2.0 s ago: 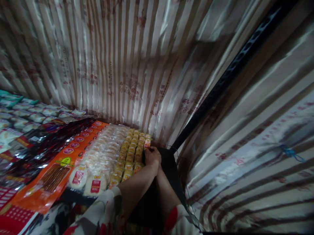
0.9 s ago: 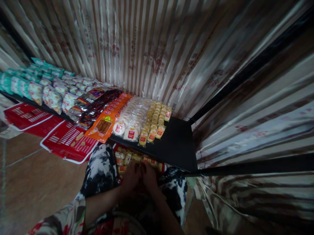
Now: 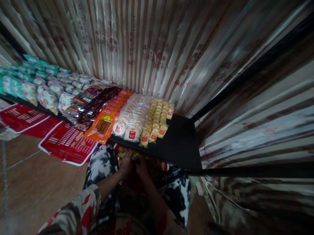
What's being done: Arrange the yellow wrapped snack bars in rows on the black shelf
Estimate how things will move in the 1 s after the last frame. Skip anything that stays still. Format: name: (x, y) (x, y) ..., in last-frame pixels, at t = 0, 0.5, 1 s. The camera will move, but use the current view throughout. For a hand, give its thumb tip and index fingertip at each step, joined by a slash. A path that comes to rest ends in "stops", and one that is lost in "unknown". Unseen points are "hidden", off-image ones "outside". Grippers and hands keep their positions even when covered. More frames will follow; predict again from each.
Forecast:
yellow wrapped snack bar: hidden (145, 164) (155, 161)
left hand: (130, 160)/(135, 153) (141, 169)/(144, 160) (152, 167)/(155, 160)
right hand: (135, 161)/(134, 157) (147, 165)/(148, 162) (158, 168)/(157, 162)

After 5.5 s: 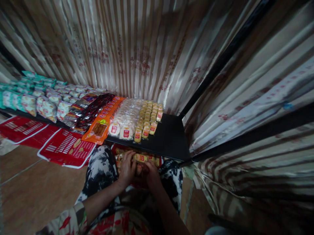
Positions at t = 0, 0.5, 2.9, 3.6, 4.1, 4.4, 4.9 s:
yellow wrapped snack bar: (141, 157) (151, 156) (160, 118) stops
yellow wrapped snack bar: hidden hidden hidden hidden hidden (148, 161) (166, 144)
left hand: (133, 160)/(136, 154) (148, 152)/(150, 147) (164, 143)/(164, 136) (122, 170)/(124, 166) (132, 168)/(133, 161) (142, 163)/(146, 158) (163, 152)/(165, 144)
right hand: (147, 162)/(147, 160) (156, 160)/(157, 155) (163, 132)/(165, 129) (125, 170)/(122, 171) (135, 166)/(133, 162) (146, 163)/(148, 156) (168, 145)/(170, 140)

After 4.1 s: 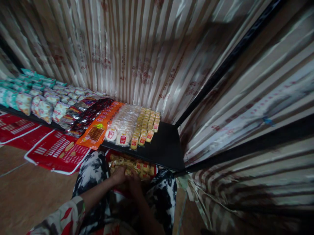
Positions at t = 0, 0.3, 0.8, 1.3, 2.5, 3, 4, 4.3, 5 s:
yellow wrapped snack bar: hidden (142, 169) (161, 153) (159, 133) (156, 129) stops
yellow wrapped snack bar: hidden hidden hidden hidden hidden hidden (130, 168) (137, 168) (157, 158)
left hand: (126, 176)/(128, 169) (137, 171)/(141, 166) (158, 160)/(160, 152) (164, 142)/(160, 137) (163, 153)/(159, 145) (132, 176)/(135, 176) (128, 172)/(127, 164) (133, 172)/(132, 162) (149, 167)/(149, 159)
right hand: (129, 174)/(127, 170) (140, 172)/(143, 164) (164, 154)/(165, 148) (161, 134)/(162, 130) unknown

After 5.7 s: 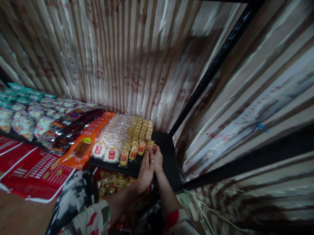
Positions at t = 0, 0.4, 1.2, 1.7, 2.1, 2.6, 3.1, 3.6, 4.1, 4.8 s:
yellow wrapped snack bar: hidden hidden hidden hidden (116, 193) (137, 180) (151, 156) (147, 149) stops
left hand: (152, 161)/(149, 151) (149, 159)/(149, 152) (115, 189)/(119, 189) (104, 202)/(108, 199) (115, 197)/(116, 188) (134, 189)/(136, 175) (146, 177)/(150, 161) (146, 171)/(149, 157) (144, 171)/(147, 157) (119, 198)/(122, 196)
right hand: (150, 148)/(152, 145) (150, 151)/(150, 147) (127, 181)/(126, 177) (107, 202)/(105, 198) (120, 193)/(122, 186) (138, 183)/(140, 177) (152, 158)/(154, 152) (149, 152)/(153, 147) (148, 153)/(149, 150) (128, 191)/(126, 189)

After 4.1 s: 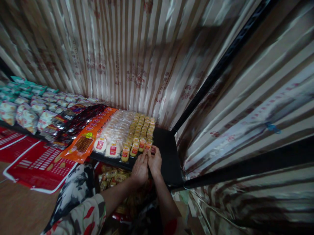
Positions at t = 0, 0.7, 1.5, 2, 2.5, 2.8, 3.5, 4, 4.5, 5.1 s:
yellow wrapped snack bar: hidden hidden hidden (126, 183) (139, 167) (144, 154) (142, 149) stops
left hand: (146, 167)/(149, 154) (120, 192)/(123, 190) (121, 193)/(124, 185) (119, 185)/(121, 171) (134, 169)/(138, 157) (140, 169)/(144, 159) (139, 162)/(141, 154) (136, 169)/(141, 163) (129, 198)/(133, 193) (126, 184)/(128, 176)
right hand: (149, 150)/(151, 147) (129, 186)/(127, 184) (128, 185)/(126, 184) (131, 186)/(130, 182) (141, 171)/(143, 165) (145, 157)/(147, 154) (143, 157)/(142, 153) (142, 157)/(141, 155) (138, 196)/(132, 193) (133, 186)/(130, 183)

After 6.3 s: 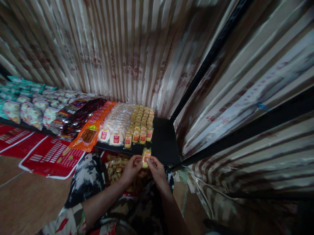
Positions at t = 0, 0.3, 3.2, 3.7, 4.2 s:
yellow wrapped snack bar: (146, 157) (146, 152) (156, 114) stops
left hand: (142, 163)/(142, 159) (142, 158)/(143, 153) (136, 174)/(142, 173) unknown
right hand: (146, 159)/(146, 158) (146, 156)/(146, 152) (140, 172)/(135, 166) (136, 161)/(136, 163) (134, 162)/(134, 164)

